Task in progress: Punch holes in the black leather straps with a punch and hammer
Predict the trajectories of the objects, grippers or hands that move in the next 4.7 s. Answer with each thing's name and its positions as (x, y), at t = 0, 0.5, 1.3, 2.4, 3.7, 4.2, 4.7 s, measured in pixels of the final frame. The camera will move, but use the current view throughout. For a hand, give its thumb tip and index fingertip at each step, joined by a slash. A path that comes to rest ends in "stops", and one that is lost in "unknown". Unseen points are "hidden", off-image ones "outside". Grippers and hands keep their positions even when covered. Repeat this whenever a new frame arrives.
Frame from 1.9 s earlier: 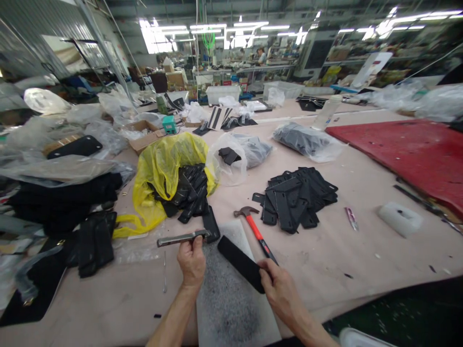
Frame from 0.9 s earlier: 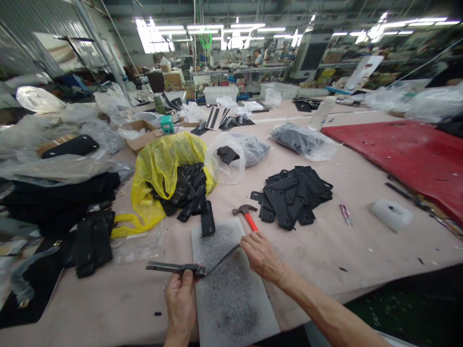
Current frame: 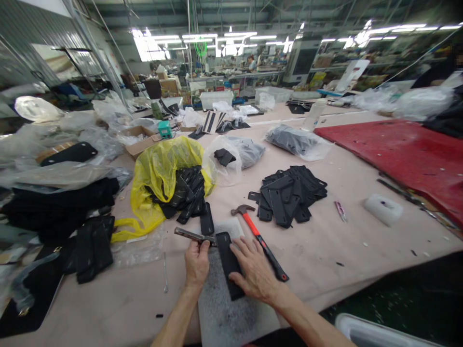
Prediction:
metal punch: (195, 236) (210, 236) (215, 233) (224, 233) (224, 235) (222, 235) (204, 240)
claw hammer with red and black handle: (259, 239) (259, 239) (259, 239) (261, 241) (285, 229) (275, 242) (275, 242)
left hand: (207, 240)/(209, 238) (219, 238)/(222, 235) (223, 237)/(225, 235) (223, 238)/(226, 239) (222, 239)/(225, 239) (222, 237)/(225, 236) (214, 243)/(217, 240)
right hand: (231, 278)/(228, 251) (233, 288)/(230, 252) (230, 284)/(232, 250) (254, 228)/(256, 237) (278, 227)/(282, 238) (235, 293)/(229, 254) (238, 306)/(230, 256)

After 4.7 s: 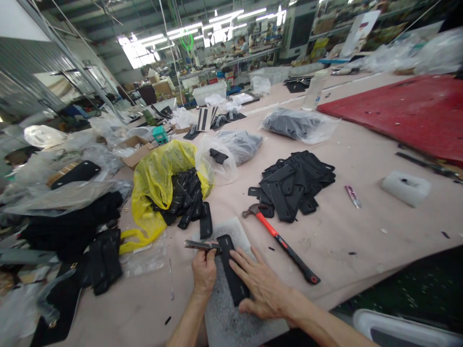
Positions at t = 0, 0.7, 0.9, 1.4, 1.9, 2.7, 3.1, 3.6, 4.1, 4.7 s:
metal punch: (203, 246) (210, 253) (211, 252) (215, 255) (218, 251) (223, 245) (225, 247) (225, 253) (223, 246) (218, 251)
claw hammer with red and black handle: (279, 240) (279, 240) (279, 240) (279, 240) (279, 240) (278, 250) (292, 245) (281, 257) (295, 253) (277, 252)
black leather strap: (232, 270) (220, 238) (221, 237) stops
left hand: (213, 248)/(216, 244) (218, 255)/(222, 250) (220, 255)/(223, 250) (223, 255)/(226, 250) (224, 254)/(228, 249) (224, 255)/(228, 250) (223, 256)/(227, 254) (224, 255)/(227, 254) (223, 256)/(227, 252) (221, 253)/(224, 248)
right hand: (239, 313)/(229, 261) (233, 264)/(226, 240) (231, 262)/(226, 239) (237, 261)/(227, 240) (237, 260)/(227, 239) (263, 241)/(266, 241) (270, 251)/(274, 258) (250, 263)/(265, 271) (278, 242)/(285, 259) (232, 261)/(223, 245)

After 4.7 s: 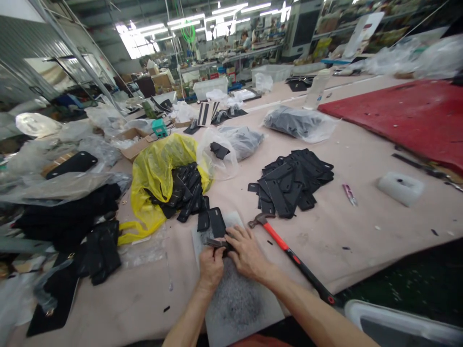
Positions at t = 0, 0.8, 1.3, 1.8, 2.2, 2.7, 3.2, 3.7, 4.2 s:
metal punch: (218, 244) (198, 245) (200, 244) (201, 242) (197, 248) (177, 272) (194, 235) (200, 234) (204, 234)
black leather strap: (203, 215) (203, 215) (203, 215) (195, 221) (187, 226) (210, 237) (221, 260) (222, 258) (223, 256)
left hand: (220, 246)/(223, 242) (207, 247)/(212, 243) (207, 247)/(211, 243) (207, 248)/(212, 244) (204, 251)/(209, 252) (190, 267)/(194, 263) (203, 238)/(207, 234) (210, 236)/(214, 233) (213, 236)/(217, 233)
right hand: (231, 254)/(223, 239) (219, 210)/(218, 203) (232, 199)/(234, 193) unknown

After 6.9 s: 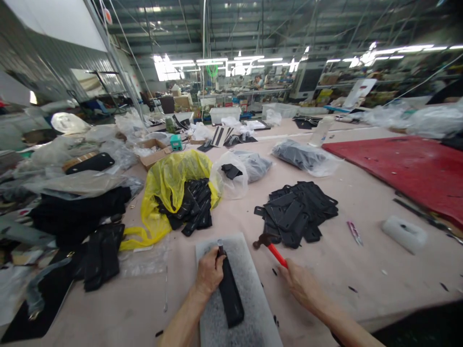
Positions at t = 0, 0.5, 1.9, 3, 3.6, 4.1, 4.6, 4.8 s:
metal punch: (220, 249) (204, 236) (208, 256) (218, 256) (221, 253) (223, 259) (221, 255) (219, 254)
claw hammer with red and black handle: (292, 275) (291, 280) (291, 280) (292, 280) (295, 253) (287, 260) (298, 274) (295, 274)
black leather strap: (230, 292) (227, 283) (218, 244) stops
left hand: (222, 256)/(224, 252) (213, 245)/(216, 245) (218, 262)/(221, 256) (221, 263)/(225, 259) stops
right hand: (280, 264)/(281, 266) (233, 328)/(225, 277) (227, 270)/(226, 247) (285, 273)/(286, 270) (275, 244)/(276, 252) (259, 256)/(272, 265) (282, 261)/(289, 277) unknown

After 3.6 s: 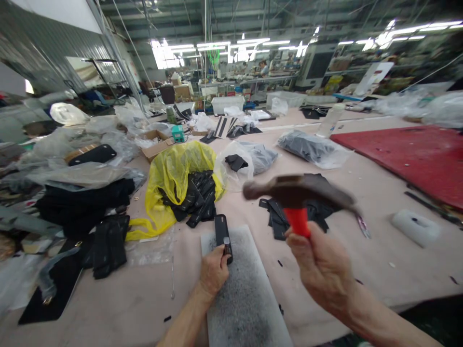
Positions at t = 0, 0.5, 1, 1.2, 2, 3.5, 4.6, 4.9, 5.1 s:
metal punch: (226, 245) (228, 250) (226, 246) (224, 245) (215, 243) outside outside outside outside
claw hammer with red and black handle: (307, 246) (298, 253) (305, 266) (301, 267) (287, 271) stops
thin metal pick: (172, 279) (172, 279) (172, 279) (172, 279) (172, 279) (175, 281) outside outside outside
left hand: (225, 255)/(229, 252) (224, 256)/(228, 252) (225, 255)/(229, 253) (224, 255)/(228, 253) (221, 254)/(224, 252) outside outside outside outside
right hand: (287, 236)/(287, 245) (270, 249)/(282, 258) (289, 253)/(296, 269) unknown

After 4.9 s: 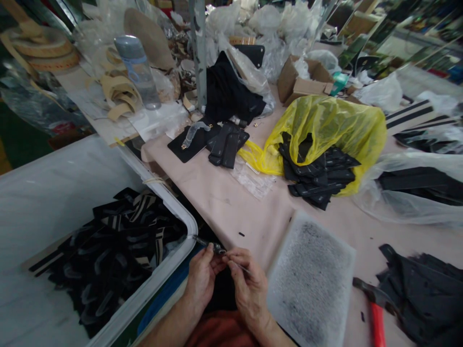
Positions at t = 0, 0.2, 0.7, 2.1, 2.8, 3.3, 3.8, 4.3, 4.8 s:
right hand: (234, 264)/(231, 264) (235, 268)/(230, 266) (232, 266)/(228, 265) (234, 266)/(229, 263) (241, 268)/(233, 264) (243, 264)/(237, 261) (247, 267)/(241, 262) (240, 260)/(232, 258) (241, 265)/(233, 262)

